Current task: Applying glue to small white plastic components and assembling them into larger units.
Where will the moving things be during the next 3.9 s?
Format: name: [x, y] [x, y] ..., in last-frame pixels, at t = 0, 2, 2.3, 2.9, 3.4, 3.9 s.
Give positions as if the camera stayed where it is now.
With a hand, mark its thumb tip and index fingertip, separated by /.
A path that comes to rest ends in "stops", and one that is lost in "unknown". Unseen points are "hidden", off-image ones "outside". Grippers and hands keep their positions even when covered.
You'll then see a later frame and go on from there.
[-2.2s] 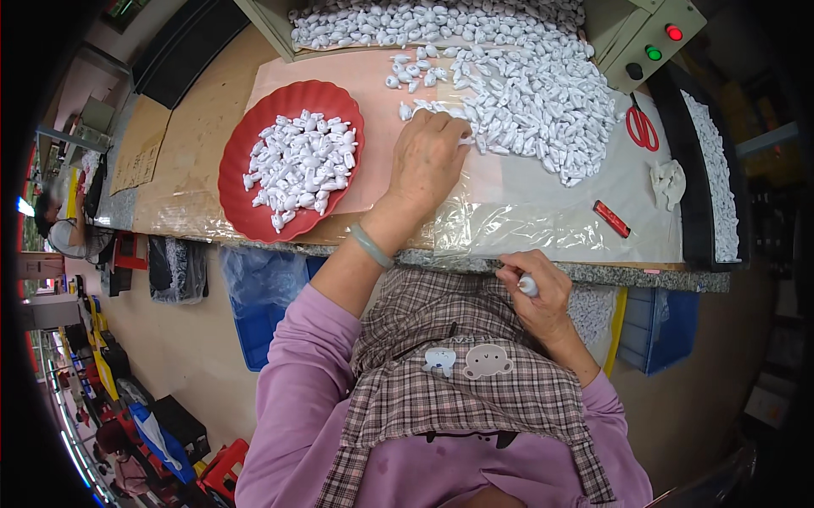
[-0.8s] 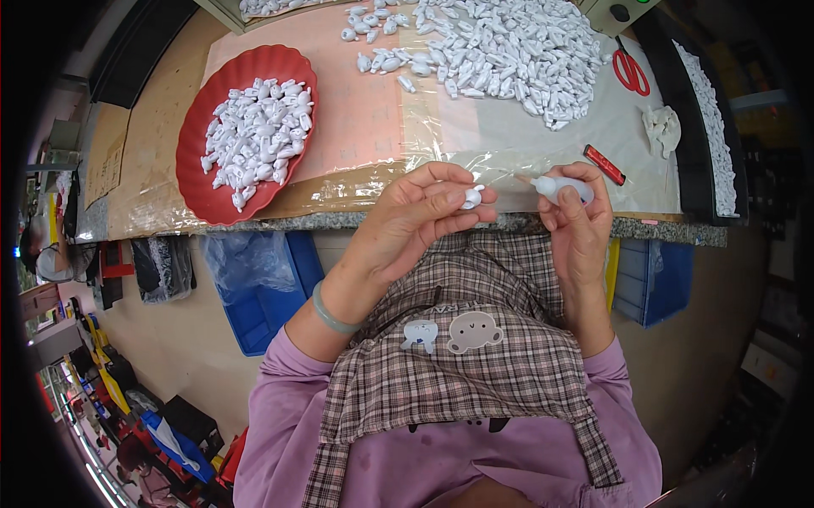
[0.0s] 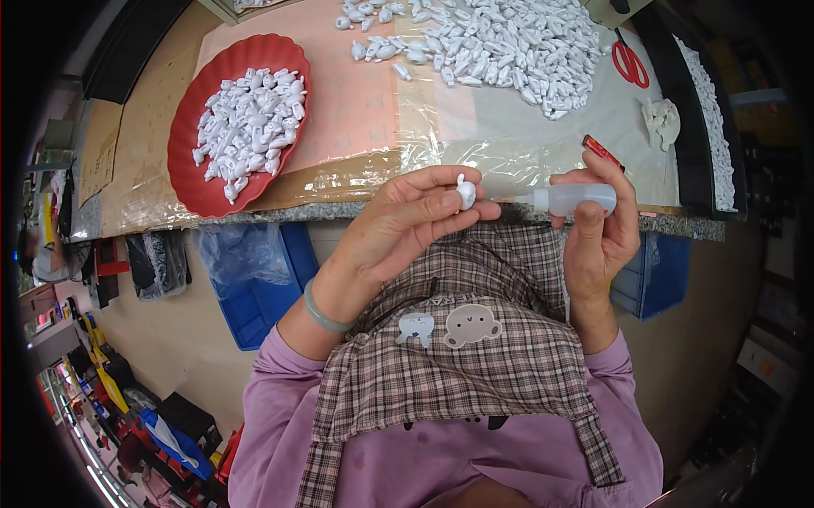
small translucent glue bottle: [570, 199] [557, 224] [548, 226] [564, 201] [522, 119] [463, 71]
white rounded plastic body: [466, 193] [466, 206] [459, 201] [454, 190] [432, 189] [420, 191]
left hand: [455, 193]/[474, 175] [454, 202]/[471, 193] [449, 198]/[459, 187] [444, 190]/[454, 175] [419, 188]/[432, 175] [408, 192]/[422, 178]
right hand: [588, 200]/[589, 154] [552, 236]/[579, 187] [538, 246]/[570, 195] [555, 213]/[577, 172] [498, 123]/[506, 106] [462, 78]/[460, 63]

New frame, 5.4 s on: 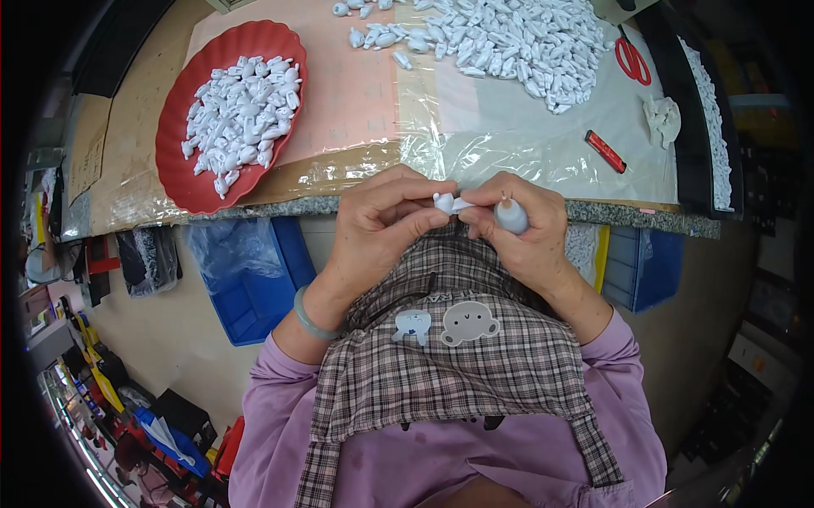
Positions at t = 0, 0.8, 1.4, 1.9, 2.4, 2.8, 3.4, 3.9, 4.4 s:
small translucent glue bottle: [511, 215] [507, 224] [507, 213] [506, 205] [524, 201] [524, 205] [520, 209] stops
white rounded plastic body: [444, 202] [444, 212] [443, 207] [442, 200] [410, 174] [312, 114] [356, 138] [262, 115] hidden
small white tapered plastic piece: [462, 203] [461, 211] [461, 207] [459, 200] [411, 155] [306, 95] [354, 113] [243, 99] hidden
left hand: [442, 216]/[451, 183] [441, 226]/[449, 195] [439, 218]/[449, 191] [437, 206]/[450, 182] [386, 164]/[423, 146] [294, 123]/[328, 91] [321, 136]/[371, 105] [228, 133]/[275, 76] [384, 66]/[393, 46]
right hand: [467, 211]/[469, 199] [464, 216]/[466, 205] [463, 213]/[464, 202] [462, 205]/[460, 186] [485, 199]/[479, 181] [489, 201]/[484, 183] [486, 205]/[483, 190] [482, 208]/[479, 194] [481, 210]/[477, 195]

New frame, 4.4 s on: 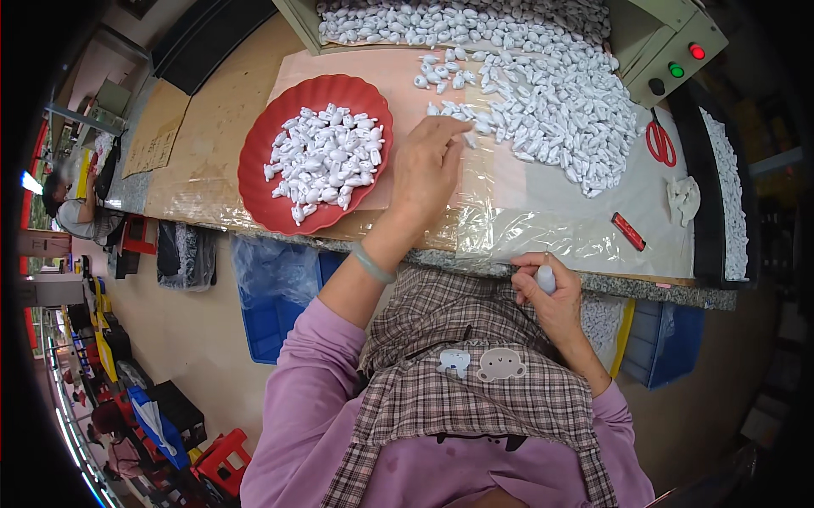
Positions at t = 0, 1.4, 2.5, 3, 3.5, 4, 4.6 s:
small translucent glue bottle: [546, 278] [582, 261] [594, 251] [597, 272] [592, 275] [587, 278] [584, 279]
white rounded plastic body: [432, 109] [508, 257] stops
left hand: [453, 144]/[463, 127] [498, 243]/[513, 238] [498, 248]/[514, 243] [501, 258]/[518, 245] [505, 259]/[521, 244] [502, 257]/[519, 249] [498, 255]/[512, 248]
right hand: [517, 276]/[515, 263] [572, 263]/[579, 244] [609, 248]/[601, 225] [603, 277]/[610, 239] [599, 280]/[603, 242] [588, 282]/[601, 249] [582, 282]/[595, 250]

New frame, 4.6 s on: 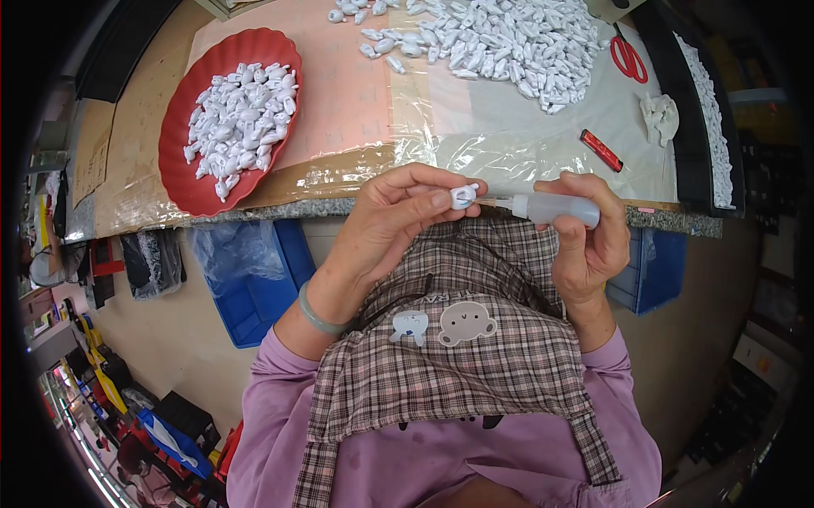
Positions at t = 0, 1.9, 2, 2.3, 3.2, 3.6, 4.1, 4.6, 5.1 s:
small translucent glue bottle: [557, 210] [550, 222] [549, 222] [545, 220] [542, 221] [539, 221] [548, 205] [528, 141] [475, 79]
white rounded plastic body: [463, 196] [456, 194] [456, 194] [453, 191] [451, 188] [452, 188] [452, 188] [426, 182] [412, 180]
left hand: [444, 190]/[461, 180] [444, 198]/[450, 178] [444, 198]/[450, 178] [441, 198]/[447, 176] [441, 195]/[445, 173] unknown

